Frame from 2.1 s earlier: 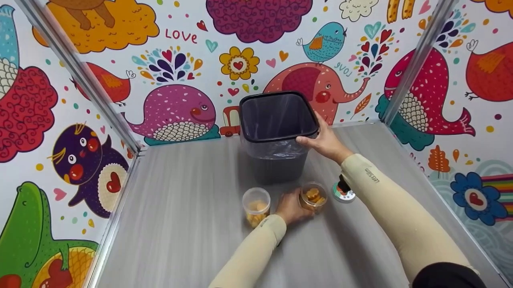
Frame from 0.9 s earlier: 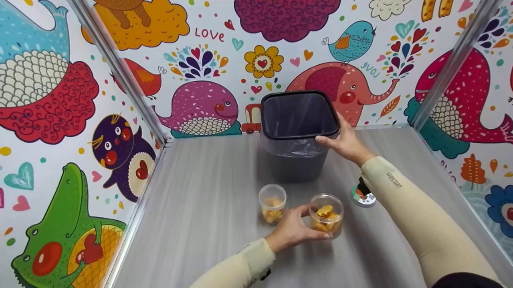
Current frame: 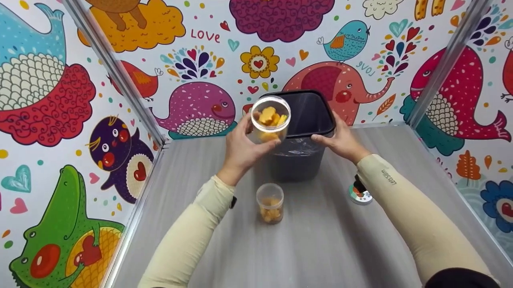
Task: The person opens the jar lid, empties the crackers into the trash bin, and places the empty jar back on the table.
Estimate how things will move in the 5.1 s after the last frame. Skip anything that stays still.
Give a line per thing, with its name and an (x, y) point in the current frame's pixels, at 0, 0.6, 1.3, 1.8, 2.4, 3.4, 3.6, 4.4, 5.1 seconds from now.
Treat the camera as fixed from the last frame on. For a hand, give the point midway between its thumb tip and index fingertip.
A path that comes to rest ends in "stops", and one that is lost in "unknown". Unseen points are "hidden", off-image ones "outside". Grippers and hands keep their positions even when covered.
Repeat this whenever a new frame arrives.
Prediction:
wide clear plastic jar: (270, 120) (273, 107) (276, 109) (280, 109) (286, 111) (288, 127) (298, 150) (330, 206) (332, 200)
bunch of yellow crackers: (271, 121) (269, 109) (279, 115) (277, 113) hidden hidden hidden hidden hidden
left hand: (269, 128) (268, 112) (266, 107) (271, 102) (283, 101) (287, 137) (299, 160) (327, 213) (329, 208)

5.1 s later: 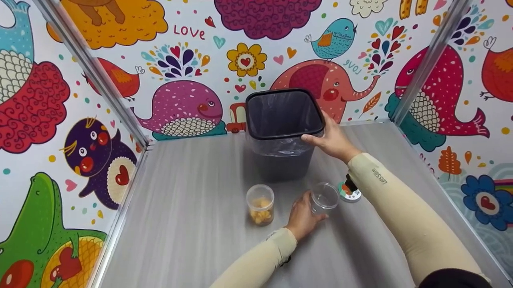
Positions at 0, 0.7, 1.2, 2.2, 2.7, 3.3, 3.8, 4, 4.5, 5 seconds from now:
left hand: (319, 207) (315, 208) (311, 212) (238, 205) (244, 211) (257, 211) (262, 213) stops

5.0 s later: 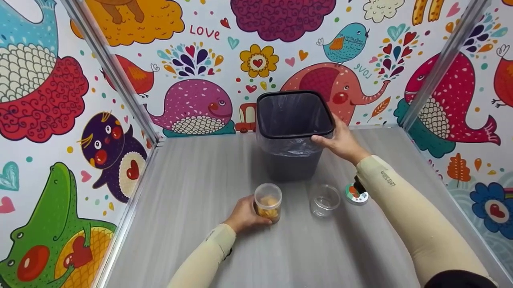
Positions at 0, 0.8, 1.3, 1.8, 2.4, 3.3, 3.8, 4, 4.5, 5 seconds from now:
right hand: (318, 128) (320, 165) (283, 195) (275, 203) (271, 200) stops

